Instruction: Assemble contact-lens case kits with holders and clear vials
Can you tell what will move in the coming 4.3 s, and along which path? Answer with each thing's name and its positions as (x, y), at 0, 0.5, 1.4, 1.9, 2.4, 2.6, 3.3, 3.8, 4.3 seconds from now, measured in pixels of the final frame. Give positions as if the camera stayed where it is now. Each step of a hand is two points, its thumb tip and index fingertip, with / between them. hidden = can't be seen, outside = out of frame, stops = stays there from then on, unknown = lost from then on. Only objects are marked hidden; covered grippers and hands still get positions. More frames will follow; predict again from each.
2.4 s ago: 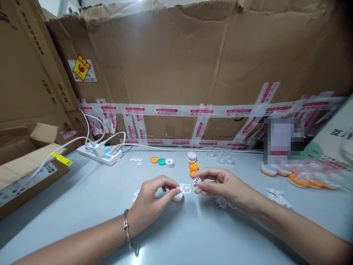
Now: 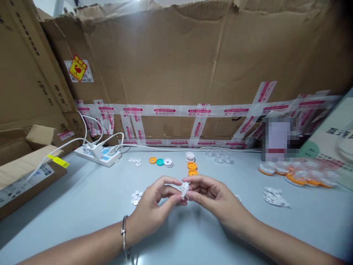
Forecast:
white lens holder frame: (185, 189) (186, 185) (180, 193) (176, 179) (177, 180) (178, 180) (172, 176) (182, 183) (187, 190)
orange and white case cap: hidden (177, 195) (179, 195) (179, 186) (181, 188) (181, 188) (172, 183) (174, 187) (176, 192)
clear plastic vial: hidden hidden hidden hidden hidden hidden (230, 154) (217, 148) (188, 189)
left hand: (181, 196)/(181, 186) (180, 203)/(178, 195) (184, 205)/(182, 195) (183, 195)/(179, 189) (186, 195)/(185, 190) (185, 195)/(182, 190) (180, 189)/(171, 181) (183, 193)/(183, 183) (186, 203)/(188, 186)
right hand: (187, 194)/(184, 185) (185, 189)/(185, 183) (181, 194)/(179, 194) (185, 188)/(181, 186) (185, 189)/(179, 188) (184, 190)/(181, 188) (224, 156)/(229, 150) (220, 149)/(223, 140) (192, 195)/(184, 184)

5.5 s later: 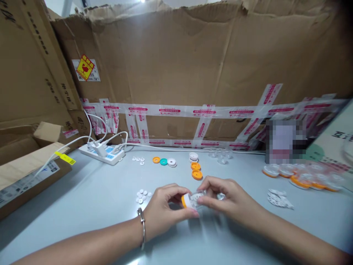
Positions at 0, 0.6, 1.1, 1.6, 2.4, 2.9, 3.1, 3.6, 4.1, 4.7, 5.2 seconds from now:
white lens holder frame: (196, 199) (195, 193) (198, 196) (185, 182) (185, 186) (187, 186) (187, 189) (186, 185) (187, 186) hidden hidden
orange and white case cap: (186, 201) (184, 195) (186, 199) (187, 194) (189, 200) (190, 197) (193, 202) (192, 197) (191, 200) (250, 155) (291, 181)
clear plastic vial: (199, 199) (196, 193) (199, 196) (185, 183) (185, 186) (188, 187) (189, 189) (187, 186) (188, 188) (254, 147) (296, 173)
left hand: (201, 215)/(196, 199) (197, 207)/(192, 195) (199, 212)/(191, 197) (192, 194)/(186, 185) (187, 183)/(183, 183) (198, 200)/(198, 193) (194, 201)/(200, 196) (197, 202)/(196, 194) (197, 208)/(201, 199) (187, 191)/(189, 183) (191, 197)/(196, 198)
right hand: (199, 197)/(199, 199) (199, 201)/(192, 186) (203, 178)/(202, 196) (182, 205)/(190, 188) (191, 201)/(190, 189) (195, 204)/(193, 188) (199, 205)/(191, 190) (194, 202)/(202, 192) (197, 206)/(199, 191) (244, 153)/(244, 148) (282, 182)/(287, 178)

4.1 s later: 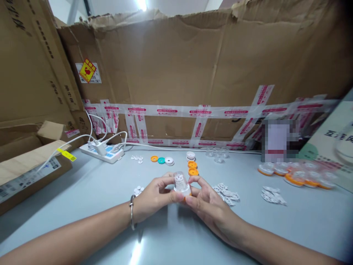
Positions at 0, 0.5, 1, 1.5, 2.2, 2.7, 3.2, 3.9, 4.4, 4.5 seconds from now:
orange and white case cap: (183, 191) (238, 151) (281, 178) (284, 179) stops
clear plastic vial: (180, 179) (241, 143) (284, 170) (287, 171) (287, 174) stops
white plastic disc: hidden hidden hidden hidden hidden hidden (156, 163) (183, 201) stops
orange round lid: (154, 158) (154, 158) (154, 158) (154, 158) (154, 158) (154, 158) (154, 158) (154, 158) (170, 171) (184, 192)
left hand: (188, 198)/(193, 191) (180, 184)/(183, 178) (184, 190)/(189, 191) (184, 191)/(190, 193) (188, 219)/(197, 223) (135, 154)/(136, 151) (154, 165)/(154, 167) (154, 163)/(157, 158) (163, 172)/(167, 173) (176, 191)/(180, 195)
right hand: (187, 196)/(192, 184) (235, 149)/(236, 145) (275, 179)/(280, 175) (281, 177)/(299, 175) (227, 213)/(243, 230) unknown

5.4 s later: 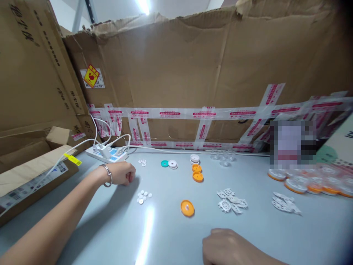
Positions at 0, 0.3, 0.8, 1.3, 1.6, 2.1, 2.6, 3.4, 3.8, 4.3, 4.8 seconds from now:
orange round lid: (188, 208) (188, 208) (187, 207) (185, 199) (186, 200) stops
left hand: (126, 182)/(131, 185) (126, 182)/(130, 186) (162, 189)/(164, 191) (182, 197)/(182, 200) (184, 196)/(184, 199) (186, 195)/(186, 196) (187, 200)/(189, 201) (185, 205)/(189, 203) stops
right hand: outside outside (190, 213)/(185, 198) (183, 205)/(186, 194) (185, 206)/(188, 195) (188, 206)/(189, 197) (189, 206)/(190, 197) (189, 206)/(190, 202) (190, 206)/(191, 200) (190, 206)/(191, 201) (190, 205)/(189, 201)

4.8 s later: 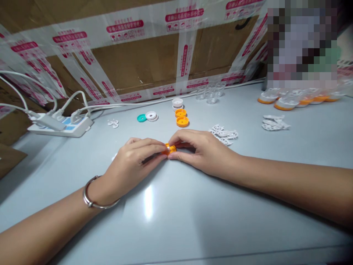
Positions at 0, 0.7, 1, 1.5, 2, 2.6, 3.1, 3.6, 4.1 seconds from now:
left hand: (164, 156)/(170, 152) (164, 157)/(170, 155) (162, 156)/(170, 154) (124, 156)/(126, 156) (121, 155)/(127, 156) (133, 146)/(133, 150) (155, 152)/(156, 154) (159, 155)/(161, 156) (122, 148)/(124, 149)
right hand: (171, 155)/(169, 151) (170, 155)/(168, 154) (170, 156)/(168, 154) (170, 155)/(169, 155) (172, 156)/(168, 154) (171, 156)/(166, 152) (169, 156)/(165, 155) (169, 155)/(167, 160) (169, 156)/(165, 156)

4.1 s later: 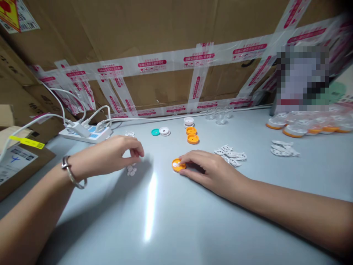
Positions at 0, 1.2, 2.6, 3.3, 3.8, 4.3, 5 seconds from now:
small white gear: (176, 165) (184, 160) (183, 165) (184, 158) stops
left hand: (142, 158)/(142, 159) (176, 171)/(181, 168) (176, 171)/(180, 165) (176, 166)/(179, 154) (179, 168)/(182, 157) (178, 168)/(184, 163) (177, 124)/(178, 116)
right hand: (182, 170)/(178, 169) (191, 161)/(185, 165) (189, 171)/(180, 160) (184, 169)/(179, 154) (182, 170)/(181, 154) (183, 169)/(180, 154) (183, 168)/(178, 152)

